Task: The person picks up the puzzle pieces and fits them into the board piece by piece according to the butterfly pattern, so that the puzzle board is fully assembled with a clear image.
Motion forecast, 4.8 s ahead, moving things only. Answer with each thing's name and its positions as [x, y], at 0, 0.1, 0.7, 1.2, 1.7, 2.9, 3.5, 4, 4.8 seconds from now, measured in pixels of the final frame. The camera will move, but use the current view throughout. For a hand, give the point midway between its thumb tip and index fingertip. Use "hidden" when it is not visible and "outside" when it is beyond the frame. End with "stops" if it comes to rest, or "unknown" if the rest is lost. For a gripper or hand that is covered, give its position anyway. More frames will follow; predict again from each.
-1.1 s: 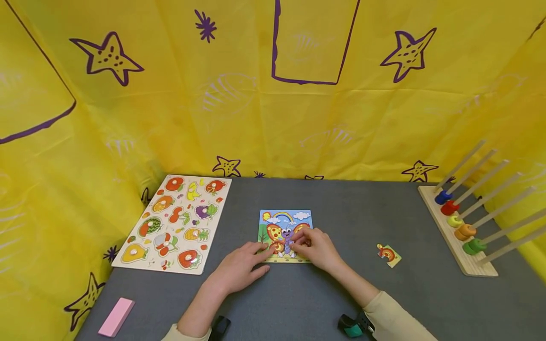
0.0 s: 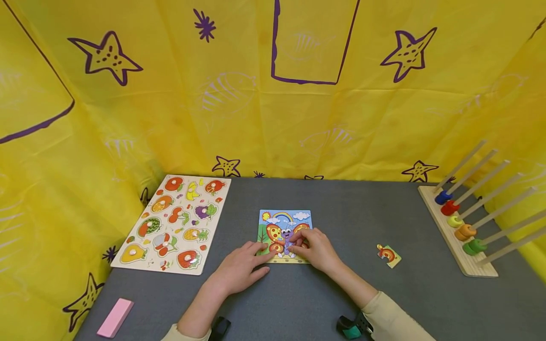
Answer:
corner puzzle piece with orange wing: [389, 255] [389, 255] [389, 255] [389, 255] [388, 254] [308, 247] [303, 248] stops
left hand: [269, 263] [269, 263] [276, 265] [285, 267] [285, 267] [286, 269] stops
right hand: [287, 248] [287, 248] [288, 255] [304, 250] [381, 247] [310, 242] [304, 247] stops

